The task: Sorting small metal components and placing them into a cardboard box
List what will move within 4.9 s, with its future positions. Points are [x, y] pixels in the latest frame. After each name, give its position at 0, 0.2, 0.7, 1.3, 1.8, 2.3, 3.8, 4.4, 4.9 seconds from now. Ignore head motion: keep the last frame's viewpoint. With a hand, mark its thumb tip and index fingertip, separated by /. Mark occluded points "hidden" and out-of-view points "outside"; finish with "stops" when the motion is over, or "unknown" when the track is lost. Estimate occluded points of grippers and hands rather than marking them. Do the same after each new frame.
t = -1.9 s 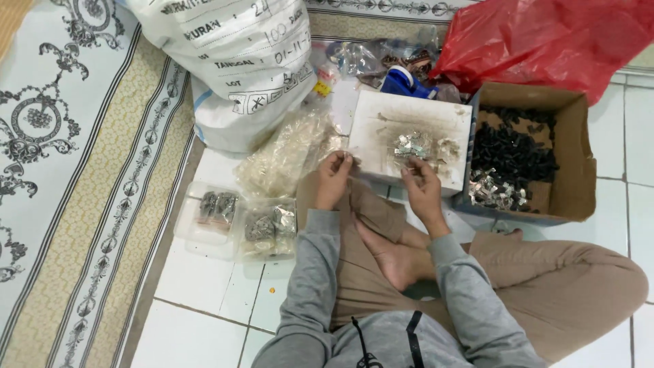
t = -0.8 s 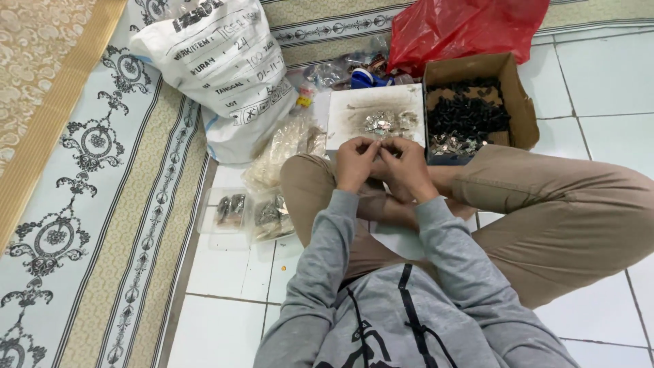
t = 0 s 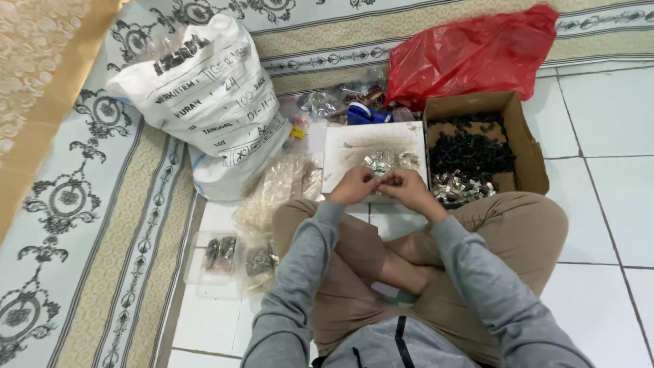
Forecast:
small clear plastic bag: [379, 178] [385, 165] [379, 158] [380, 153] [383, 147] [361, 141] [363, 149] [370, 148] [370, 149]
left hand: [378, 180]/[377, 185] [380, 162]/[380, 169] [374, 156]/[372, 161] [377, 160]/[372, 160] [390, 162]/[386, 133] [368, 149]/[363, 131] [367, 154]/[361, 140] [375, 154]/[370, 137] [377, 156]/[373, 139]
right hand: [378, 189]/[380, 180] [383, 171]/[384, 167] [383, 147]/[381, 142] [382, 147]/[378, 141] [390, 141]/[389, 142] [387, 151]/[388, 140] [383, 161]/[382, 158] [383, 134]/[383, 139] [378, 140]/[373, 142]

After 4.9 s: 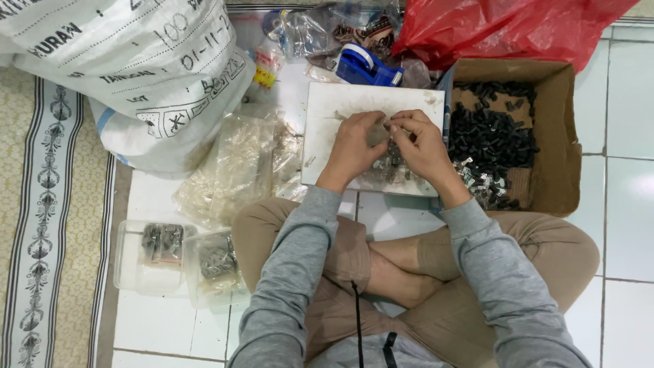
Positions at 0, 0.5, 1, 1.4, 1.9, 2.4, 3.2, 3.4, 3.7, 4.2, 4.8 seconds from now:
small clear plastic bag: [378, 132] [354, 119] [365, 128] [368, 128] [370, 130] [379, 133] [375, 132] [364, 124] [367, 127] stops
left hand: [386, 144]/[384, 116] [370, 125]/[362, 99] [378, 134]/[368, 112] [380, 138]/[371, 114] [380, 141]/[373, 116] [389, 148]/[386, 122] [390, 143]/[382, 119] [377, 135]/[370, 112] [381, 137]/[374, 116] stops
right hand: [395, 125]/[386, 126] [377, 149]/[375, 120] [386, 165]/[381, 144] [390, 152]/[383, 135] [395, 138]/[396, 127] [393, 124]/[398, 116] [407, 124]/[401, 114] [406, 173]/[416, 137] [401, 164]/[403, 140] [398, 161]/[400, 140] [399, 149]/[399, 141]

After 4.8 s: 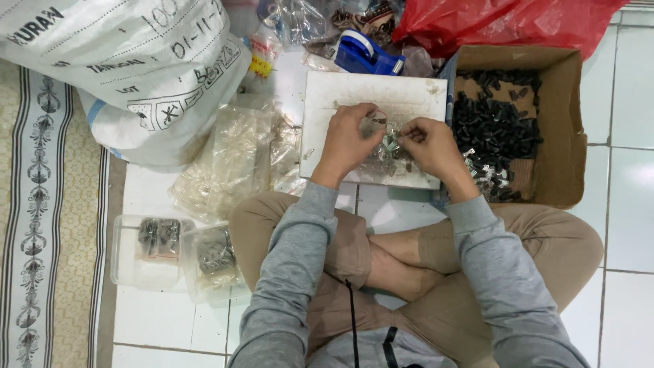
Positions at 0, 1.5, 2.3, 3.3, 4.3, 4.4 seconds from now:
right hand: [401, 143]/[401, 134] [395, 143]/[385, 123] [397, 137]/[390, 117] [396, 120]/[395, 105] [399, 155]/[400, 138] [400, 156]/[400, 139]

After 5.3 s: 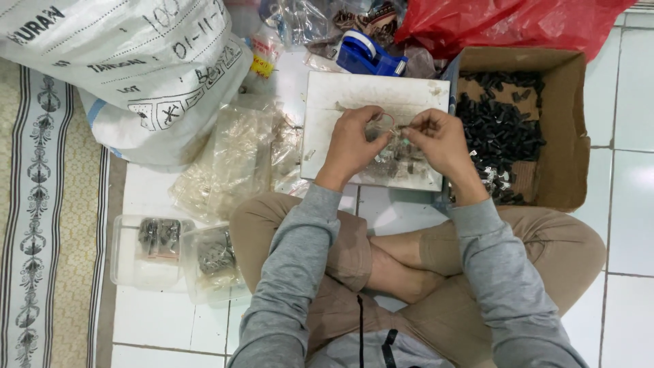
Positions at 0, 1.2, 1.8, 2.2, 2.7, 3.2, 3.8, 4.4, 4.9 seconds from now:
small clear plastic bag: [379, 127] [379, 127] [364, 119] [368, 122] [371, 124] [378, 130] [370, 121] [373, 124] [381, 128]
left hand: [391, 137]/[383, 113] [389, 139]/[385, 115] [378, 127]/[371, 107] [381, 128]/[372, 108] [384, 133]/[376, 113] [389, 140]/[383, 116] [382, 126]/[375, 106] [385, 132]/[377, 110] [393, 139]/[387, 115]
right hand: [406, 131]/[412, 125] [402, 121]/[401, 114] [378, 143]/[386, 127] [391, 141]/[387, 132] [403, 128]/[398, 119] [396, 120]/[394, 104] [390, 150]/[392, 142] [394, 149]/[396, 134] [400, 115]/[405, 109]

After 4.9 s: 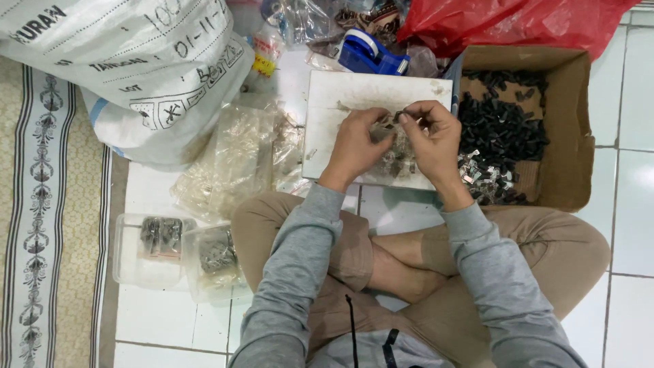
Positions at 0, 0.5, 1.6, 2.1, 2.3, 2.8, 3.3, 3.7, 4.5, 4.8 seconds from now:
small clear plastic bag: [382, 128] [374, 123] [373, 124] [382, 127] [381, 126] [378, 126] [378, 125] [378, 126] [391, 138] [399, 143]
left hand: [394, 138]/[389, 115] [386, 129]/[378, 107] [386, 131]/[379, 109] [398, 136]/[390, 113] [394, 136]/[388, 113] [389, 130]/[384, 109] [390, 135]/[384, 111] [393, 133]/[385, 111] [398, 147]/[401, 121] [406, 152]/[408, 123]
right hand: [402, 115]/[406, 109] [395, 154]/[408, 140] [385, 145]/[386, 138] [395, 117]/[397, 113] [403, 112]/[400, 109] [397, 158]/[397, 151] [403, 160]/[399, 152] [398, 161]/[393, 150] [409, 130]/[412, 109] [419, 131]/[418, 113]

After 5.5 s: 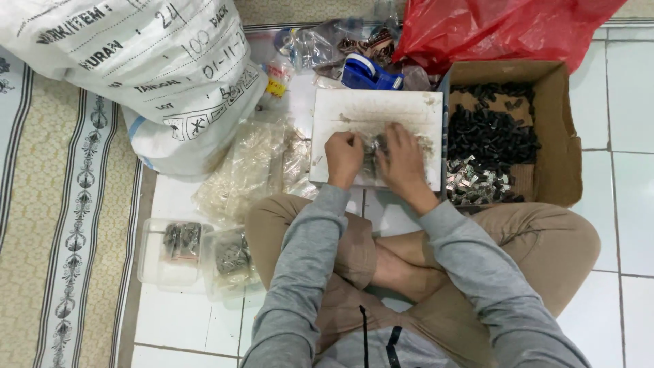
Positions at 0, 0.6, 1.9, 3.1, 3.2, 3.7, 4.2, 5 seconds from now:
small clear plastic bag: [375, 148] [379, 144] [382, 149] [241, 185] [218, 202] [233, 265] stops
left hand: [355, 136]/[359, 140] [361, 148]/[361, 147] [361, 149]/[361, 148] [207, 222]/[204, 222] [189, 244]/[185, 244] [171, 253]/[161, 258] [269, 220]/[246, 212] [458, 172]/[458, 179]
right hand: [377, 150]/[385, 128] [392, 155]/[400, 128] [390, 144]/[396, 137] [226, 197]/[229, 179] [202, 221]/[204, 200] [220, 226]/[210, 204] [335, 276]/[328, 238] [490, 183]/[482, 174]

